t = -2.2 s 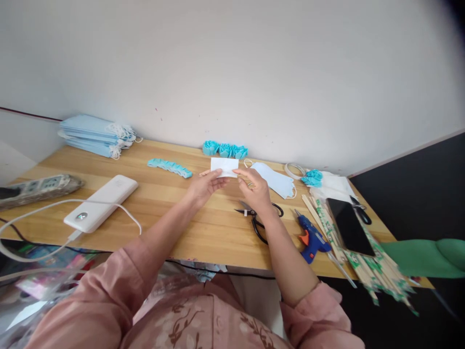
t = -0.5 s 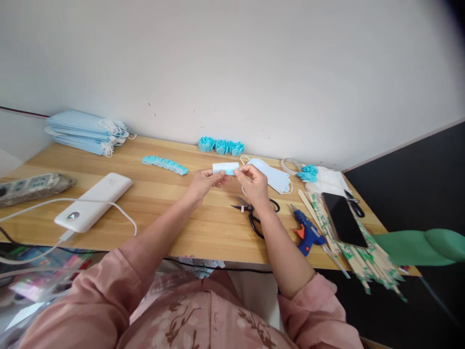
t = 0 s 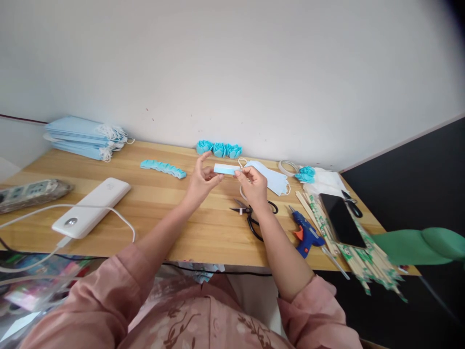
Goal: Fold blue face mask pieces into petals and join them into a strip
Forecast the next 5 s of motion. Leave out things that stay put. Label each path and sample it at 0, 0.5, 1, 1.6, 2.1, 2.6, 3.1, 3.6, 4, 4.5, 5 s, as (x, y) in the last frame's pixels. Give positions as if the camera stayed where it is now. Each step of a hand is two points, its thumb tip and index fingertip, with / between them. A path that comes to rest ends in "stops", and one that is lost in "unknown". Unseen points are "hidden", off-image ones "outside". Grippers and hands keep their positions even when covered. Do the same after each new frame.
small blue and white face mask piece: (227, 170) (227, 170) (227, 171) (225, 170) (225, 167) (222, 171) (222, 171) (227, 179) (216, 167) stops
left hand: (225, 176)/(213, 157) (224, 175)/(218, 177) (225, 173)/(217, 175) (223, 172)/(214, 174) (225, 174)/(218, 164) (224, 173)/(221, 181) (221, 171)/(217, 182) (232, 185)/(229, 188) (219, 169)/(218, 171) (224, 174)/(225, 174) (219, 172)/(219, 169)
right hand: (236, 171)/(239, 177) (236, 172)/(238, 177) (235, 172)/(238, 177) (234, 173)/(238, 178) (233, 174)/(240, 159) (232, 173)/(234, 159) (226, 178)/(229, 162) (229, 176)/(230, 164) (233, 180)/(224, 168) (229, 181)/(223, 180) (230, 181)/(223, 170)

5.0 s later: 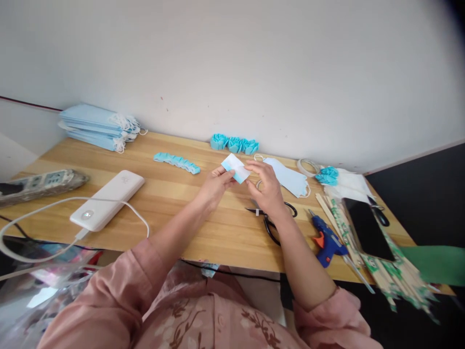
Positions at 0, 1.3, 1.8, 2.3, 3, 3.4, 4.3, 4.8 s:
small blue and white face mask piece: (235, 168) (237, 170) (237, 169) (239, 170) (242, 174) (246, 172) (239, 180) (240, 183)
left hand: (237, 170)/(238, 167) (243, 176)/(243, 175) (247, 178)/(245, 175) (245, 177)/(243, 174) (245, 179)/(245, 172) (242, 174)/(241, 177) (240, 173)/(237, 181) (245, 174)/(241, 180)
right hand: (248, 180)/(243, 168) (247, 177)/(246, 178) (248, 177)/(247, 178) (262, 168)/(256, 165) (245, 180)/(246, 163) (245, 179)/(246, 161) (250, 179)/(244, 179) (250, 179)/(243, 179)

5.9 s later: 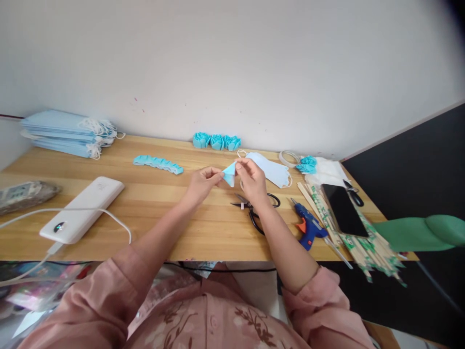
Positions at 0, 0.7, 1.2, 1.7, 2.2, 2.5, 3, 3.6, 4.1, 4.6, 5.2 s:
small blue and white face mask piece: (230, 174) (226, 165) (227, 167) stops
right hand: (237, 165)/(237, 167) (230, 172)/(230, 174) (233, 167)/(232, 174) (232, 167)/(234, 176) (232, 168)/(233, 175) (232, 168)/(233, 175) (233, 167)/(233, 171) (238, 163)/(233, 159) (226, 173)/(226, 162) (229, 171)/(227, 160) (230, 171)/(228, 160)

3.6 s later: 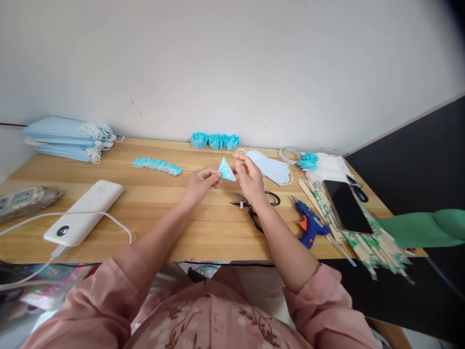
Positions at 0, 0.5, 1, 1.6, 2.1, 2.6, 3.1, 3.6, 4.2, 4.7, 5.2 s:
right hand: (235, 162)/(230, 158) (223, 173)/(223, 161) (226, 170)/(224, 159) (227, 170)/(225, 159) (230, 169)/(228, 158) (228, 169)/(227, 159) (227, 170)/(226, 160) (226, 171)/(225, 162) (232, 165)/(230, 165) (225, 171)/(227, 176) (226, 172)/(228, 177)

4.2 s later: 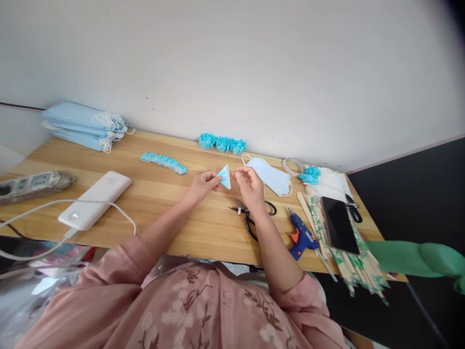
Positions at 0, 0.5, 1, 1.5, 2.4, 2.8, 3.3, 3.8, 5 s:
small blue and white face mask piece: (225, 176) (226, 179) (226, 179) (227, 179) (229, 179) (228, 178) (230, 188) (225, 175) (227, 178)
left hand: (224, 178)/(220, 184) (227, 181)/(222, 186) (228, 182)/(222, 187) (227, 180)/(222, 185) (222, 173)/(220, 181) (225, 177)/(221, 184) (231, 188)/(223, 192) (223, 176)/(218, 183) (228, 182)/(220, 187)
right hand: (235, 174)/(234, 172) (228, 178)/(229, 182) (228, 179)/(230, 183) (227, 180)/(229, 169) (230, 178)/(233, 164) (229, 178)/(232, 164) (232, 176)/(235, 163) (249, 167)/(248, 158) (230, 185)/(232, 186)

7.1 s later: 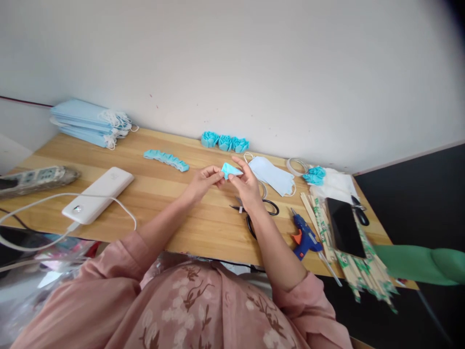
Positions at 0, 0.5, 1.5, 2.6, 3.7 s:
small blue and white face mask piece: (230, 171) (225, 172) (224, 174) (225, 176) (232, 188)
left hand: (226, 173)/(223, 179) (224, 173)/(219, 178) (225, 176)/(220, 179) (229, 177)/(225, 179) (234, 189)/(229, 191)
right hand: (229, 174)/(231, 158) (226, 177)/(228, 162) (233, 175)/(232, 168) (232, 178)/(232, 179) (245, 184)/(233, 184)

